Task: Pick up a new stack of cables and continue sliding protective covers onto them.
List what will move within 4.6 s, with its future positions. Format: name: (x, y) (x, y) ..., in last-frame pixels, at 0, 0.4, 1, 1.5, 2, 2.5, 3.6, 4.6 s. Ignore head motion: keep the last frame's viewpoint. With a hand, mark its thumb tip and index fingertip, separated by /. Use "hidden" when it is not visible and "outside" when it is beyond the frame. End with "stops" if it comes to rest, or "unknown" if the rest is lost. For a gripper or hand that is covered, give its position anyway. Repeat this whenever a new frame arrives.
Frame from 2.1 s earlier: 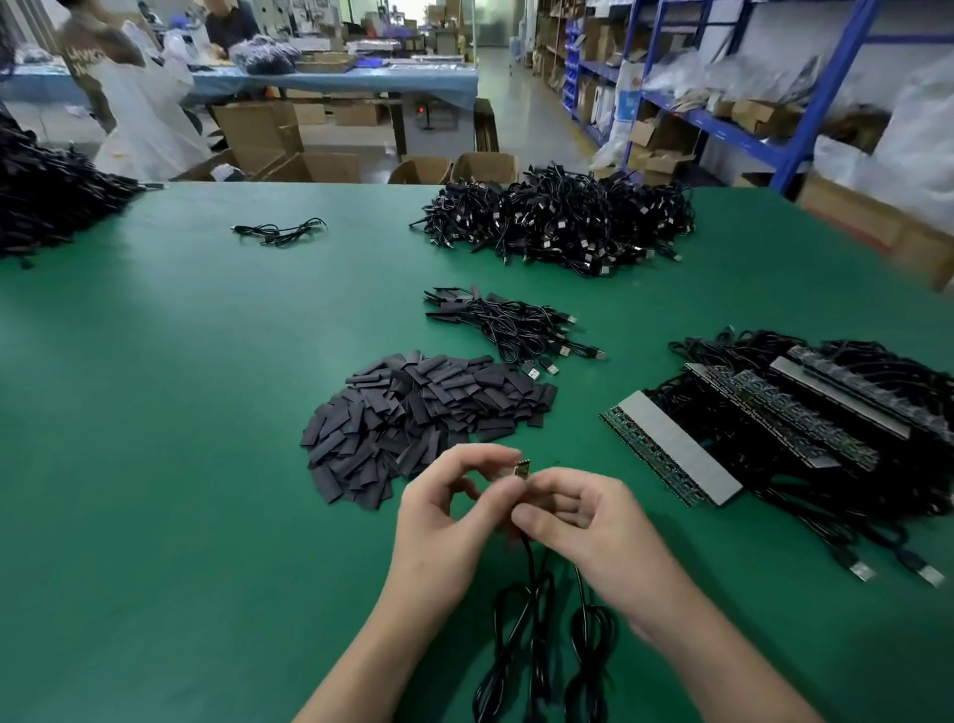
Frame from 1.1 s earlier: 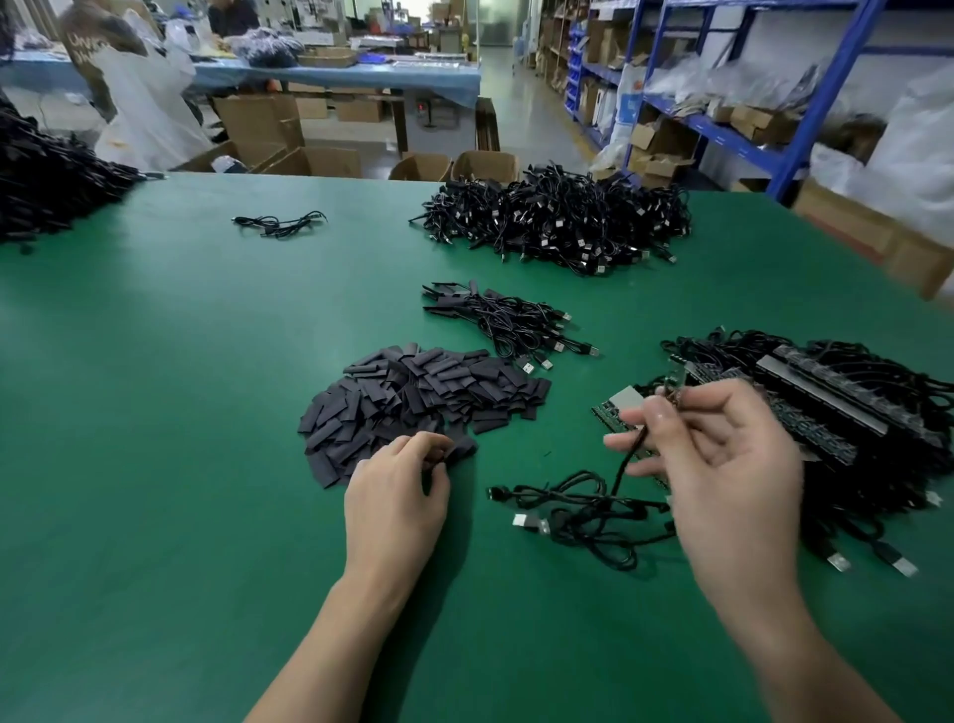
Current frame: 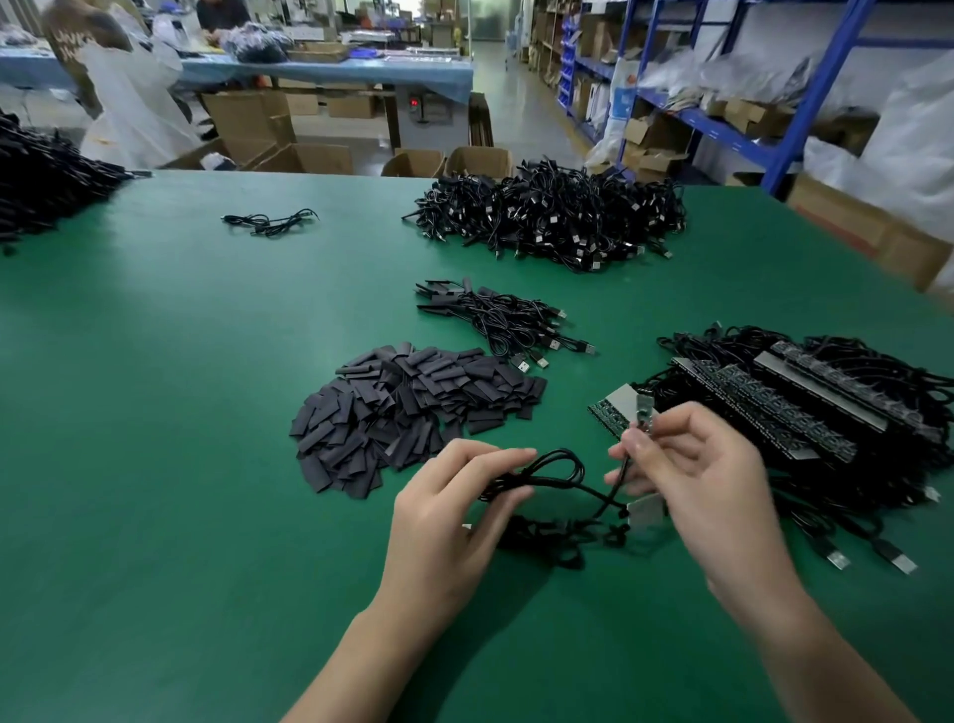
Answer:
black USB cable with circuit board: (608, 504) (599, 512) (677, 453) (577, 448) (564, 478) (592, 483) (590, 456) (550, 485)
black USB cable with circuit board: (559, 537) (561, 527) (575, 555) (602, 568) stops
black USB cable with circuit board: (540, 474) (544, 476) (551, 511) (561, 606) stops
black protective sleeve: hidden hidden hidden hidden (432, 476) (529, 501) (507, 477) (514, 487)
left hand: (523, 480)/(523, 450) (517, 478)/(516, 448) (550, 510)/(555, 472) (454, 469)/(435, 443) (449, 471)/(441, 461) (520, 503)/(522, 494) (513, 488)/(512, 466) (520, 494)/(520, 480)
right hand: (626, 434)/(636, 438) (627, 466)/(632, 461) (782, 365)/(775, 370) (577, 460)/(602, 481) (553, 480)/(569, 501) (553, 490)/(566, 506) (588, 463)/(581, 495) (560, 483)/(570, 504)

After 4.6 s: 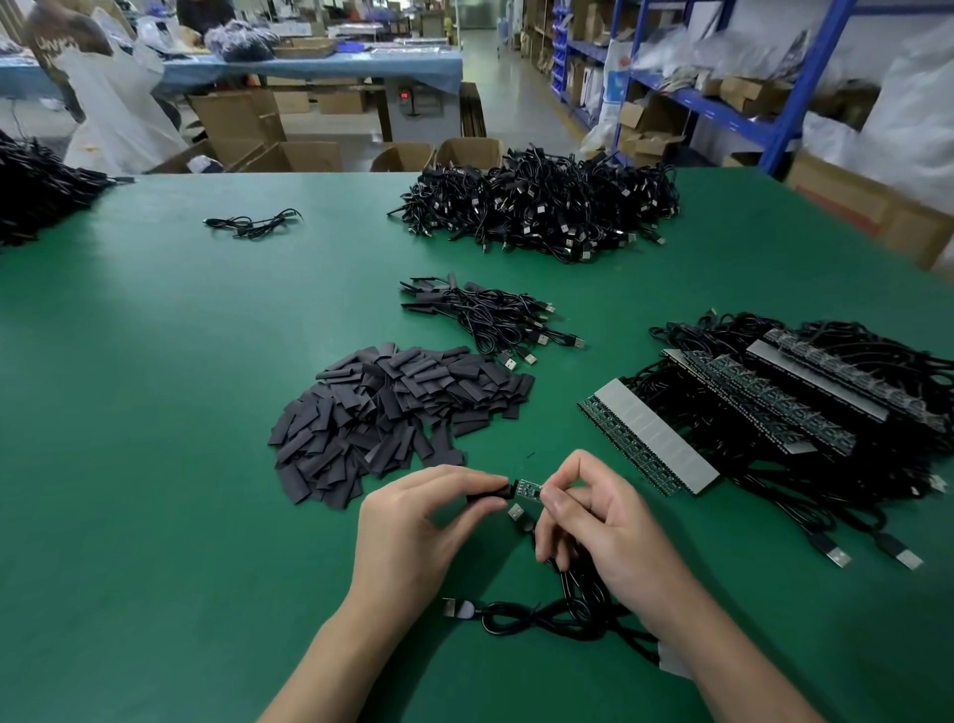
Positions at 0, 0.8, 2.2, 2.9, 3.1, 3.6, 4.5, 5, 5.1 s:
black USB cable with circuit board: (531, 490) (528, 504) (535, 500) (534, 513) (535, 515) (530, 518) (535, 511) stops
black protective sleeve: (493, 493) (498, 502) (501, 503) (512, 516) (514, 518) (508, 524) (504, 514) (504, 513) (496, 507)
left hand: (500, 501)/(500, 486) (507, 505)/(506, 487) (510, 506)/(506, 490) (517, 514)/(516, 503) (520, 517)/(520, 508) (519, 524)/(518, 509) (522, 521)/(518, 501) (525, 516)/(520, 499) (520, 511)/(513, 494)
right hand: (541, 487)/(551, 510) (539, 497)/(548, 516) (538, 515)/(542, 506) (533, 523)/(541, 526) (532, 524)/(542, 532) (534, 522)/(538, 537) (537, 519)/(540, 526) (536, 512)/(533, 509) (540, 508)/(545, 504)

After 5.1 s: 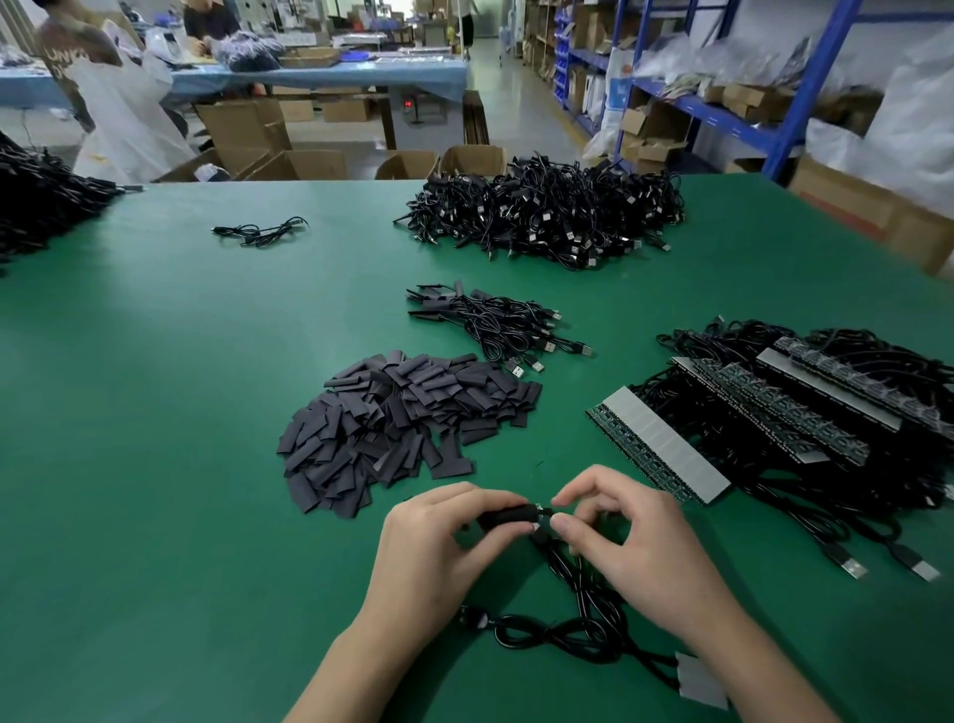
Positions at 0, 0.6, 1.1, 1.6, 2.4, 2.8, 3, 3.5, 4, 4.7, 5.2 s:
black USB cable with circuit board: (547, 516) (546, 508) (548, 507) (551, 515) (556, 503) (561, 501) (563, 502) (589, 546) (547, 515) (547, 388) (481, 318)
black USB cable with circuit board: (595, 599) (595, 599) (595, 599) (595, 599) (595, 599) (595, 599) (595, 599) (595, 599) (595, 599) (595, 599) (586, 632)
black USB cable with circuit board: (553, 634) (553, 634) (553, 634) (553, 634) (553, 634) (553, 634) (553, 634) (553, 634) (553, 634) (553, 634) (567, 653)
black protective sleeve: (508, 517) (508, 511) (515, 514) (525, 521) (522, 488) (534, 480) (536, 478) (542, 478) (512, 481) (520, 316) hidden
left hand: (532, 522)/(525, 504) (524, 520)/(523, 499) (529, 513)/(520, 494) (534, 519)/(529, 502) (502, 495)/(500, 465) (512, 494)/(516, 443) (510, 496)/(519, 445) (511, 500)/(522, 450) (489, 476)/(488, 468) (547, 550)/(567, 517) (567, 604)/(558, 569)
right hand: (552, 519)/(557, 514) (554, 521)/(562, 527) (549, 514)/(565, 525) (544, 522)/(560, 534) (551, 499)/(549, 526) (555, 494)/(556, 526) (556, 493)/(557, 522) (562, 496)/(567, 529) (547, 521)/(542, 517) (537, 398)/(540, 402) (483, 303)/(485, 291)

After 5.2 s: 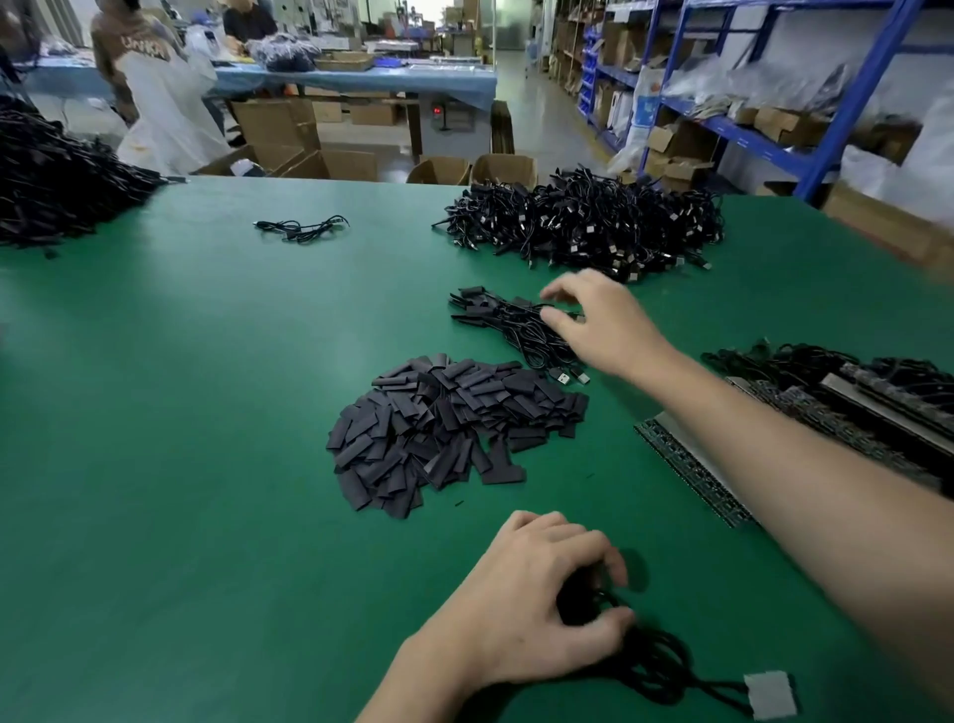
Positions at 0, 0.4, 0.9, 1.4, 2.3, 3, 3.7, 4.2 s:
black USB cable with circuit board: (648, 648) (647, 642) (622, 636) (617, 599) (686, 694) (661, 685) (702, 581) (627, 518)
black USB cable with circuit board: (634, 668) (639, 649) (607, 644) (601, 635) (578, 670) (607, 552) (728, 687) (728, 687)
left hand: (636, 618)/(622, 582) (683, 677)/(653, 617) (633, 571)/(626, 552) (601, 525)/(598, 566) (600, 504)/(616, 562) (588, 501)/(583, 552) (529, 452)/(523, 495) (524, 487)/(519, 471)
right hand: (541, 310)/(542, 298) (709, 543)/(699, 552) (647, 494)/(625, 519) (627, 493)/(628, 529) (606, 517)/(622, 564) (612, 525)/(628, 554) (699, 499)/(692, 540) (617, 514)/(624, 537)

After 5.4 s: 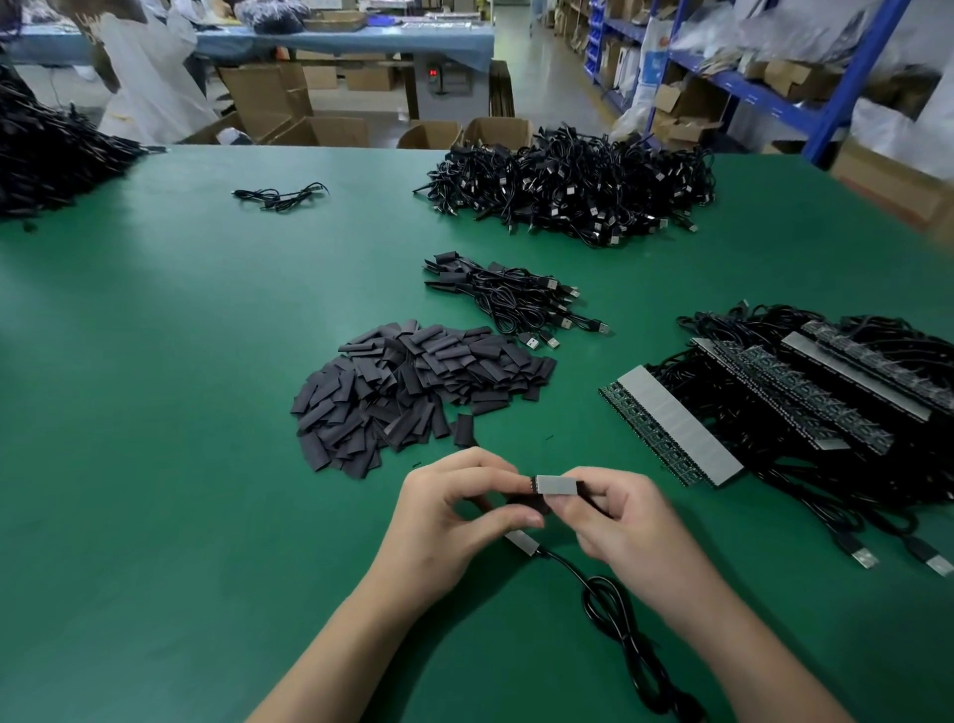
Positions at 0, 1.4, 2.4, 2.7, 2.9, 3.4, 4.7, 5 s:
black USB cable with circuit board: (584, 495) (584, 495) (581, 504) (579, 503) (602, 534) (555, 481) (593, 510) (594, 507)
black protective sleeve: (525, 502) (529, 505) (528, 518) (524, 515) (502, 485) (500, 481) (513, 496) (515, 498)
left hand: (543, 512)/(543, 491) (542, 513)/(536, 496) (546, 529)/(537, 521) (541, 519)/(531, 514) (522, 494)/(518, 486) (507, 483)/(510, 483) (531, 508)/(530, 485) (534, 506)/(531, 486)
right hand: (547, 487)/(538, 512) (548, 501)/(536, 507) (556, 525)/(566, 533) (547, 517)/(561, 533) (560, 488)/(561, 514) (569, 475)/(575, 517) (551, 492)/(561, 532) (555, 489)/(562, 513)

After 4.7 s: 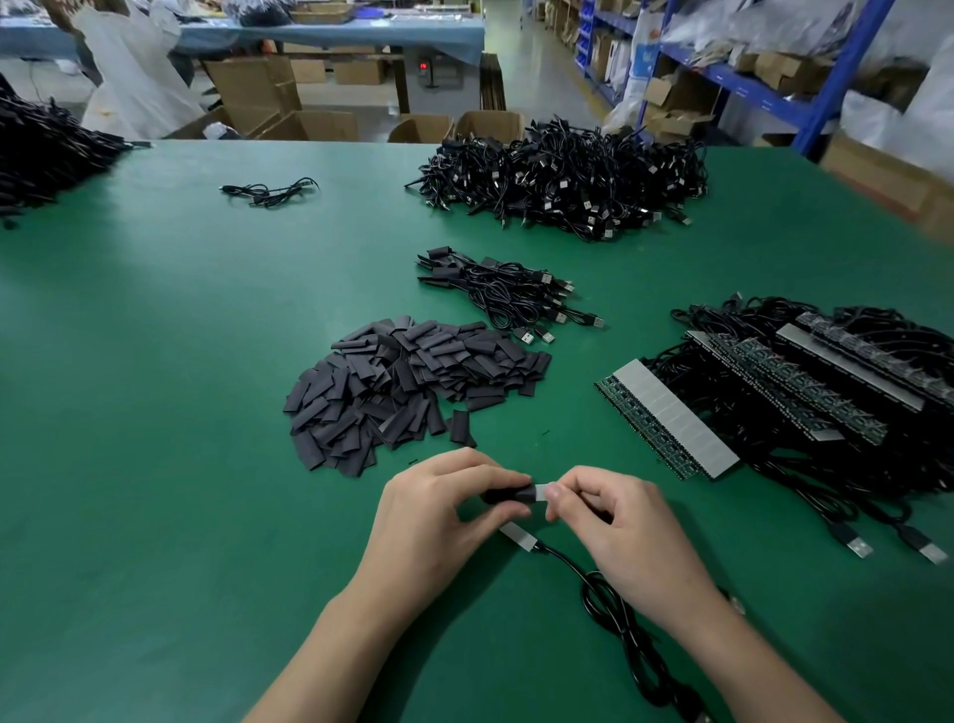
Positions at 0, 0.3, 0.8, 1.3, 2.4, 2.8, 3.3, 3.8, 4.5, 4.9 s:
black USB cable with circuit board: (590, 507) (591, 503) (593, 511) (601, 526) (600, 525) (592, 507) (563, 507) (565, 391) (497, 287) hidden
black USB cable with circuit board: (620, 620) (620, 620) (620, 620) (620, 620) (620, 620) (620, 620) (620, 620) (620, 620) (589, 558) (610, 592)
black protective sleeve: (510, 493) (512, 495) (517, 505) (536, 470) (546, 463) (532, 474) (479, 444) (494, 341) hidden hidden
left hand: (528, 506)/(526, 482) (531, 503)/(528, 483) (538, 514)/(535, 490) (503, 470)/(503, 454) (513, 468)/(522, 451) (510, 464)/(506, 458) (456, 434)/(452, 424) (521, 521)/(512, 482) (514, 497)/(505, 482) (454, 434)/(452, 426)
right hand: (548, 489)/(558, 529) (552, 486)/(560, 510) (544, 502)/(545, 517) (564, 472)/(568, 490) (562, 471)/(577, 482) (538, 491)/(557, 495) (553, 523)/(565, 513) (567, 405)/(575, 422) (502, 443)/(513, 485) (533, 477)/(539, 493)

